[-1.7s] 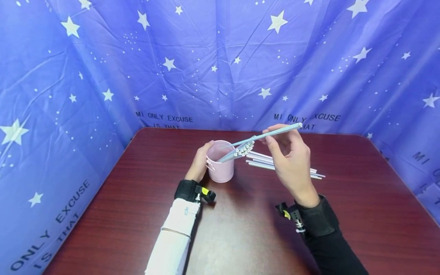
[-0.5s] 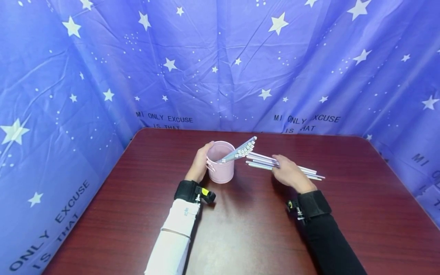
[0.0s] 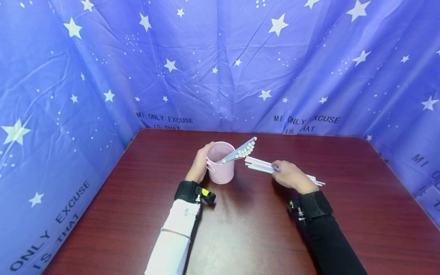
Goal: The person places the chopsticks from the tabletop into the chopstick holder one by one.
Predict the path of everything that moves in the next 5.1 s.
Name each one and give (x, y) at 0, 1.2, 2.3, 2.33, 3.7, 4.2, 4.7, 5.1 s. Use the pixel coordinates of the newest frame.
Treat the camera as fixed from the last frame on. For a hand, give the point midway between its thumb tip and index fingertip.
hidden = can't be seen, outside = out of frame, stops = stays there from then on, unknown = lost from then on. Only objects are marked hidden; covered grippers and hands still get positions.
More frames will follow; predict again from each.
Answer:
pink chopstick: hidden (280, 180) (286, 135) (284, 135) hidden hidden hidden hidden
right hand: (276, 171) (275, 177) (288, 134) (288, 133) (266, 154) (268, 176) (271, 179) (272, 178)

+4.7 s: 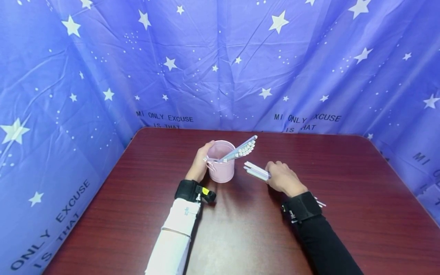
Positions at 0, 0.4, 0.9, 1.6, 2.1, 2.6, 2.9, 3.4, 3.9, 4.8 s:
purple chopstick: (280, 182) (276, 185) (278, 171) (279, 141) (272, 133) (240, 148) stops
cream chopstick: (283, 181) (283, 181) (283, 181) (283, 181) (283, 181) (283, 181) (283, 181) (283, 181) (282, 181) (283, 165)
right hand: (272, 178) (272, 177) (274, 167) (285, 137) (280, 131) (275, 133) (272, 140) (272, 169) (275, 181) (280, 164)

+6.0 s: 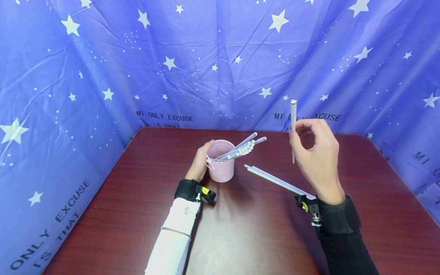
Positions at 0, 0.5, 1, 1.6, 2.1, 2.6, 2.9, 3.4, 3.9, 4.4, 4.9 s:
cream chopstick: (294, 131) (290, 130) (246, 144) hidden hidden hidden hidden hidden hidden hidden hidden
purple chopstick: (285, 183) (285, 183) (285, 183) (285, 183) (285, 183) (283, 182) (283, 182) (280, 178) (280, 162) (278, 146) (275, 127)
right hand: (298, 129) (293, 128) (259, 140) (273, 140) (269, 171) (272, 178) (273, 178) (273, 172) (278, 155) (289, 136) (292, 126)

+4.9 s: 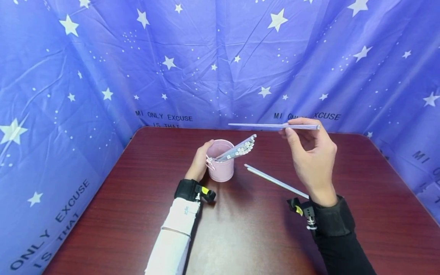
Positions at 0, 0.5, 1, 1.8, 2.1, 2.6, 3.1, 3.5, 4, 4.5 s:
purple chopstick: (274, 126) (251, 141) hidden hidden hidden hidden hidden hidden hidden hidden
purple chopstick: (282, 183) (282, 183) (282, 183) (282, 183) (279, 182) (279, 183) (274, 170) (270, 160) (268, 134) (255, 134)
right hand: (292, 125) (265, 136) (267, 137) (268, 178) (271, 178) (274, 180) (274, 167) (274, 152) (286, 130) (281, 128)

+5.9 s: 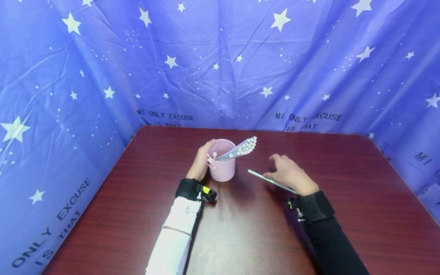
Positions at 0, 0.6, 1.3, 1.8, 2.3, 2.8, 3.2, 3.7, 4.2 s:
pale green chopstick: (284, 187) (283, 187) (280, 169) (277, 145) (276, 128) (253, 140) (235, 151) hidden hidden
left hand: (221, 142) (222, 143) (221, 143) (221, 142) (221, 142) (222, 142) (221, 142) (221, 142) (210, 140)
right hand: (270, 169) (271, 182) (274, 157) (284, 140) (290, 127) (268, 136) (266, 137) (267, 142) (242, 166)

